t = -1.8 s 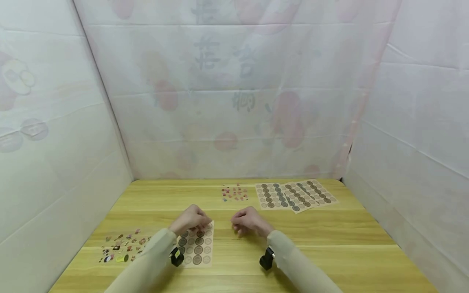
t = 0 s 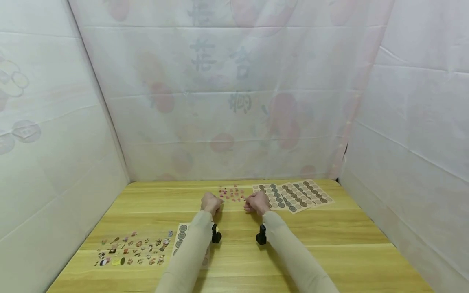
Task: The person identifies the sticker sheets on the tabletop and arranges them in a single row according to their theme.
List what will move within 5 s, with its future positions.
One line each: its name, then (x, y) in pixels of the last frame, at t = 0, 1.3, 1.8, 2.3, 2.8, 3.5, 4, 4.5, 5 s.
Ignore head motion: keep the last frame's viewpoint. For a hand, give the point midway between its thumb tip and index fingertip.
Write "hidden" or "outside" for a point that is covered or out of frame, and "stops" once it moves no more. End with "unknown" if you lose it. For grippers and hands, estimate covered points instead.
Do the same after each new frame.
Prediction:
left hand: (226, 205) (232, 206) (231, 201) (233, 200) (230, 201) (231, 203) (229, 196) (225, 195) (224, 197)
right hand: (252, 201) (249, 204) (249, 205) (248, 206) (247, 207) (247, 210) (247, 210) (248, 205) (242, 204)

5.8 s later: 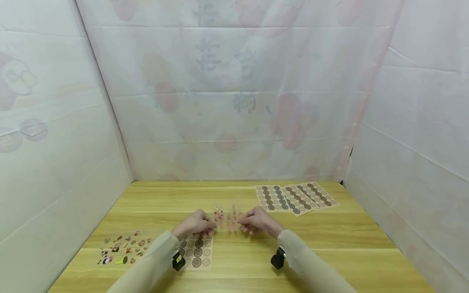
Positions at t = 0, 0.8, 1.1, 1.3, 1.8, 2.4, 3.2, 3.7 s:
clear sheet of pink stickers: (228, 219) (231, 235) (232, 240) (233, 241) (233, 246) (232, 248) stops
left hand: (221, 231) (223, 253) (222, 258) (223, 260) (223, 267) (222, 269) (220, 264) (233, 247)
right hand: (246, 225) (254, 244) (255, 251) (256, 254) (256, 259) (256, 262) (258, 257) (259, 243)

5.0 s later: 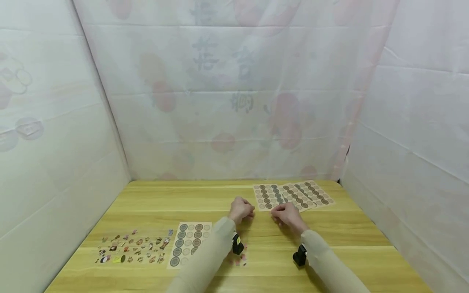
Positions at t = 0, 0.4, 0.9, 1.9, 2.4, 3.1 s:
left hand: (261, 210) (263, 209) (263, 210) (265, 207) (272, 211) (270, 208)
right hand: (280, 215) (287, 210) (292, 207) (292, 211) (286, 212) (285, 212)

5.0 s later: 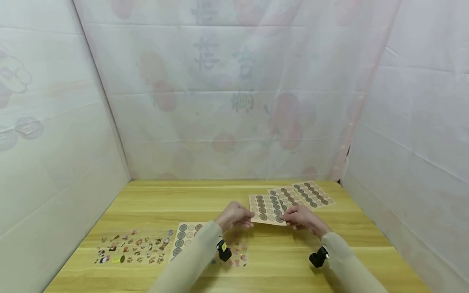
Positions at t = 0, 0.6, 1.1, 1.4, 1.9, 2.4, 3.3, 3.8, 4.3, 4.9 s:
kraft sheet of round stickers: hidden (268, 227) (269, 234) (269, 236) (270, 243) (269, 246) stops

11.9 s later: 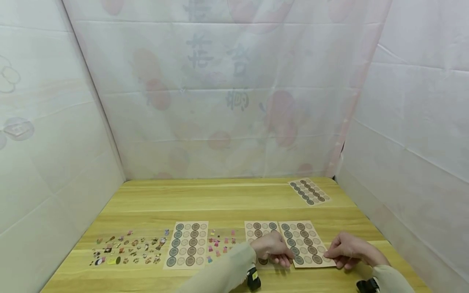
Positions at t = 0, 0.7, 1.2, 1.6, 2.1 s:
left hand: (301, 263) (302, 260) (305, 248) (305, 233) (306, 219)
right hand: (336, 261) (337, 258) (333, 245) (326, 233) (324, 219)

